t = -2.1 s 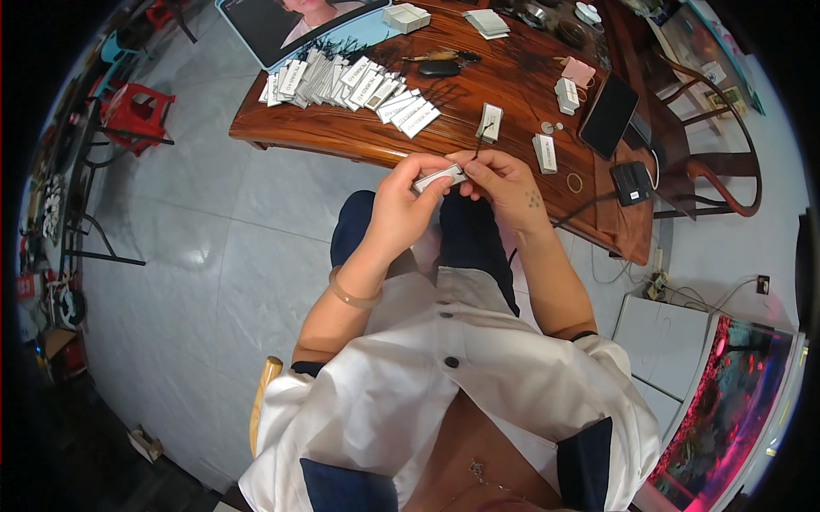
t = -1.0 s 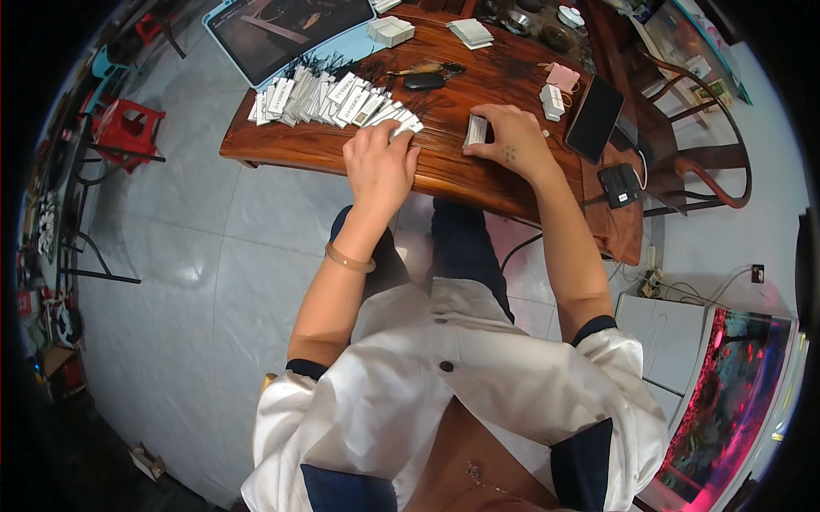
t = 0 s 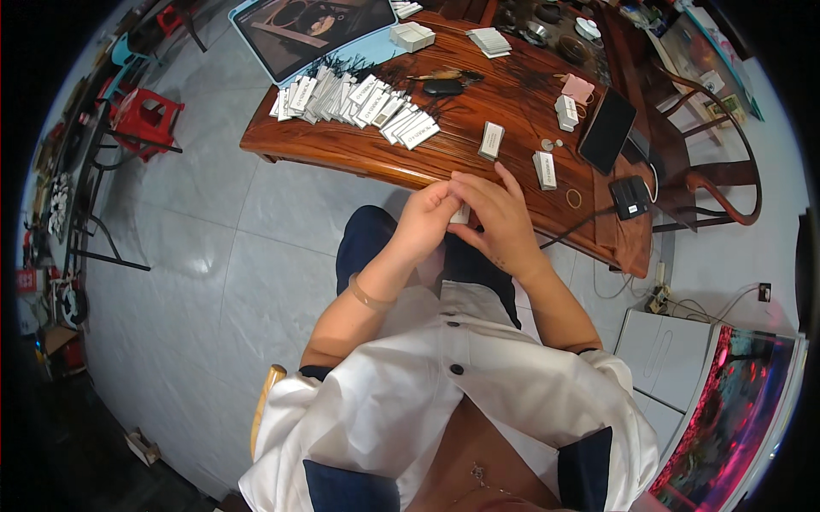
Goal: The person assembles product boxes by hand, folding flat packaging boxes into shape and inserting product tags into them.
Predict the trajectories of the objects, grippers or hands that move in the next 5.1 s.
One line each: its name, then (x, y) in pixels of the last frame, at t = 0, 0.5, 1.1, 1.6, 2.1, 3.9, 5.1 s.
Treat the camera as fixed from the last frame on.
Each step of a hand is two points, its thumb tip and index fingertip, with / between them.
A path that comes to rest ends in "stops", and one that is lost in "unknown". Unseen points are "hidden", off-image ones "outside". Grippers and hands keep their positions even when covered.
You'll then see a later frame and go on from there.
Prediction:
off-white product tag: (460, 214) (459, 217) (467, 222) (468, 218) (464, 217) (478, 219) (466, 219)
white printed product tag: (546, 169) (546, 169) (547, 171) (547, 170) (550, 171) (551, 166) (471, 217)
left hand: (461, 191)/(475, 193) (460, 204)/(473, 207) (469, 211)/(481, 214) (469, 209)/(481, 211) (469, 206)/(480, 209) (473, 215)/(471, 204) (473, 220)/(470, 210)
right hand: (458, 225)/(456, 184) (558, 189)/(564, 164) (554, 191)/(551, 146) (553, 192)/(555, 153) (552, 191)/(556, 150) (541, 184)/(560, 146) (486, 217)/(487, 214)

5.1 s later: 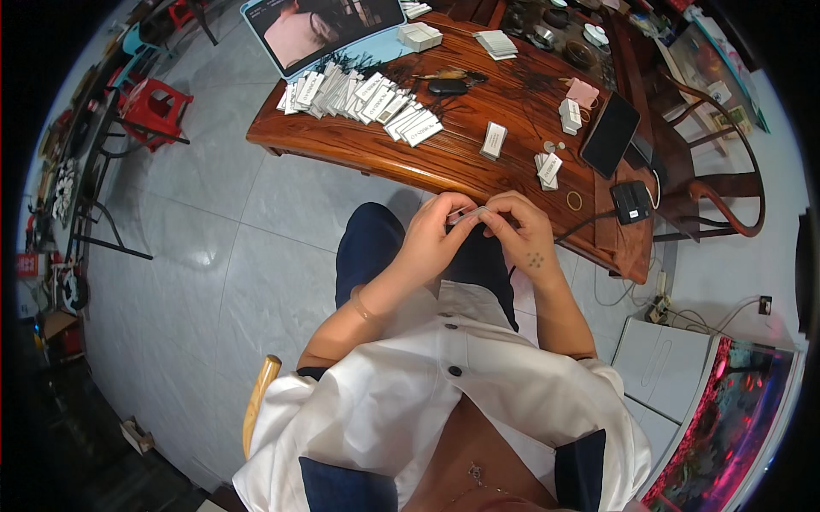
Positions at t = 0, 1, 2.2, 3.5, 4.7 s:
left hand: (472, 219)/(469, 208) (469, 214)/(475, 201) (468, 211)/(477, 213) (471, 217)/(482, 217) (469, 219)/(479, 222)
right hand: (484, 216)/(485, 213) (462, 238)/(457, 199) (467, 236)/(462, 195) (465, 239)/(464, 196) (461, 246)/(460, 199)

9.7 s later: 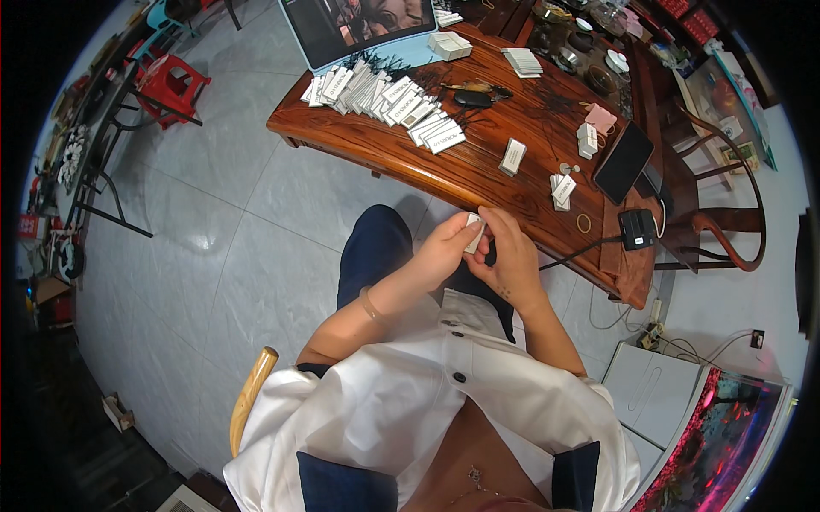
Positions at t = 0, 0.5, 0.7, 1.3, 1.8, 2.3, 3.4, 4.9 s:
off-white product tag: (474, 233) (474, 234) (474, 235) (472, 236) (469, 233) (458, 227) hidden hidden
white printed product tag: hidden hidden hidden hidden hidden hidden (437, 204) (457, 209)
thin black tag string: hidden hidden hidden hidden hidden hidden (508, 208) (471, 209)
left hand: (478, 224)/(486, 235) (480, 225)/(488, 238) (480, 225)/(487, 238) (480, 228)/(486, 239) (475, 223)/(480, 233) (464, 217)/(473, 225) (463, 214)/(451, 204) (462, 210)/(471, 211)
right hand: (471, 256)/(484, 210) (473, 255)/(483, 211) (472, 255)/(481, 213) (470, 258)/(480, 216) (466, 262)/(478, 212) (556, 191)/(558, 183) (523, 211)/(524, 205) (470, 218)/(479, 217)

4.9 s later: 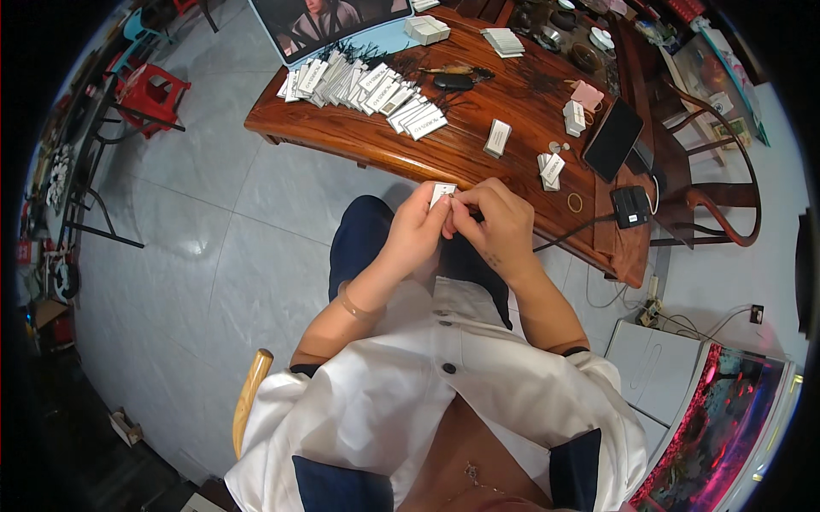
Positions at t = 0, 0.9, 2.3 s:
white printed product tag: (442, 196) (445, 188) (453, 212)
left hand: (448, 197)/(457, 197) (445, 197)/(448, 186) (453, 216)/(452, 222)
right hand: (455, 204)/(465, 203) (448, 198)/(458, 195) (461, 198)/(453, 190)

